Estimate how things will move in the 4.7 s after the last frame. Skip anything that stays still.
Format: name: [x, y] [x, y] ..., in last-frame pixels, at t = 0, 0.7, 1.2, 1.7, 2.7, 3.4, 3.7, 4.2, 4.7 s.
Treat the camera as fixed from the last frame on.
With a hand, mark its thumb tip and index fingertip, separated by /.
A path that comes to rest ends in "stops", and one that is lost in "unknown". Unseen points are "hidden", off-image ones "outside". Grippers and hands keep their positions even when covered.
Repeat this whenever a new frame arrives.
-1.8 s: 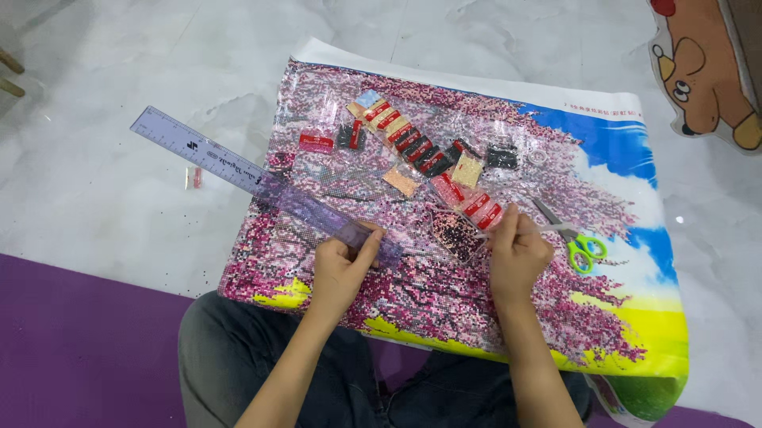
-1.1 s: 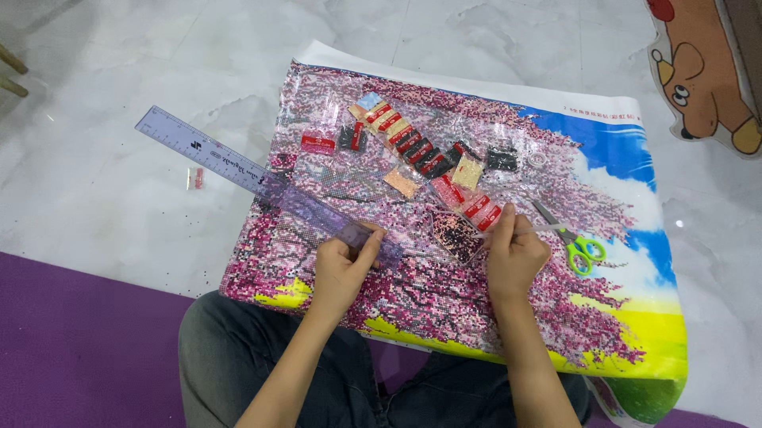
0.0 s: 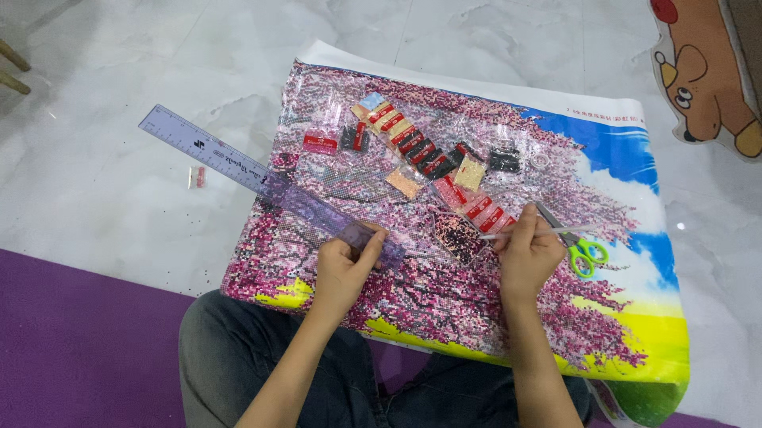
thin white applicator pen: [536, 233] [506, 234] [519, 233] [507, 234] [515, 235] [551, 239] [538, 231] [508, 230] [509, 231]
right hand: [533, 206]/[504, 234] [479, 221]/[478, 251] [501, 211]/[483, 243] [481, 221]/[475, 249] [495, 212]/[487, 242] [539, 210]/[538, 235] [545, 200]/[514, 228] [489, 210]/[478, 238] [492, 208]/[481, 238]

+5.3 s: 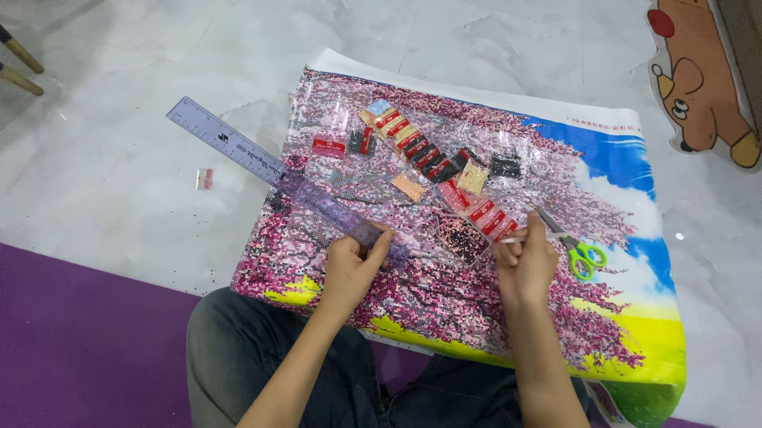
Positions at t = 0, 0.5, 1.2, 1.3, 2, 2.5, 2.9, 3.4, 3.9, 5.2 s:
translucent purple ruler: [288, 182] [290, 182] [289, 183] [289, 183] [289, 183] [288, 183] [281, 181] [288, 169] [302, 165] [302, 166]
thin white applicator pen: [542, 237] [526, 231] [506, 232] [505, 232] [507, 228] [519, 227] [525, 232] [457, 229] [452, 232] [448, 234]
right hand: [537, 215]/[521, 238] [515, 206]/[489, 226] [487, 209]/[483, 237] [490, 210]/[481, 240] [490, 206]/[479, 234] [504, 204]/[487, 231] [525, 210]/[497, 231] [432, 217]/[424, 246] [432, 222]/[425, 247] [427, 226]/[423, 251]

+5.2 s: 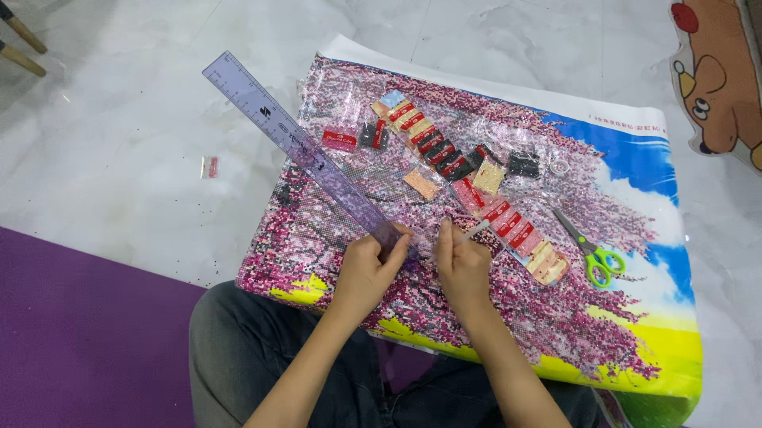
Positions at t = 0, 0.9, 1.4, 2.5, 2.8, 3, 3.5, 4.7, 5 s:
translucent purple ruler: [312, 160] [314, 160] [317, 159] [323, 162] [321, 161] [320, 162] [320, 162] [296, 181] [294, 181]
thin white applicator pen: [462, 237] [454, 239] [455, 237] [457, 234] [464, 234] [459, 234] [455, 236] [527, 237] [542, 235]
right hand: [441, 228]/[435, 253] [435, 229]/[434, 256] [433, 227]/[432, 257] [437, 226]/[434, 255] [441, 223]/[438, 255] [438, 225]/[435, 254] [438, 228]/[435, 255] [506, 219]/[502, 247] [524, 215]/[508, 242]

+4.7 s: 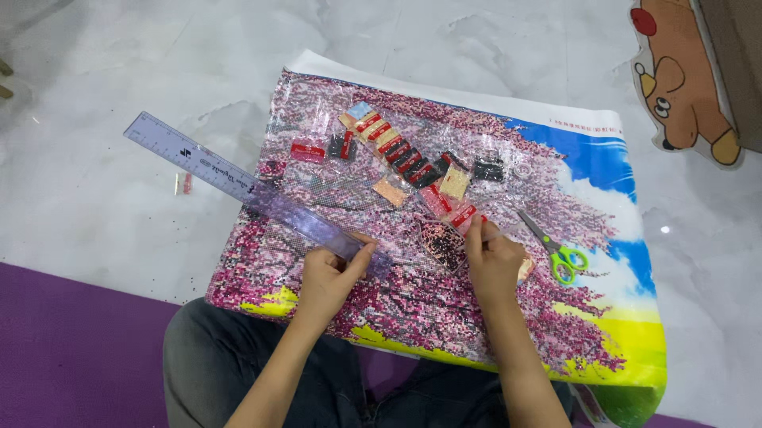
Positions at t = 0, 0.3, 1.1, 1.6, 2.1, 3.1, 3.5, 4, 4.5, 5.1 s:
translucent purple ruler: [258, 195] [256, 195] [257, 195] [257, 195] [259, 192] [272, 173] [280, 169] [286, 168] stops
thin white applicator pen: [491, 239] [502, 236] [496, 237] [508, 237] [525, 242] [432, 241] [427, 245] [425, 242] stops
right hand: [470, 222]/[468, 249] [485, 218]/[472, 244] [475, 219]/[471, 247] [488, 215]/[473, 244] [510, 221]/[504, 243] [403, 233]/[403, 259] stops

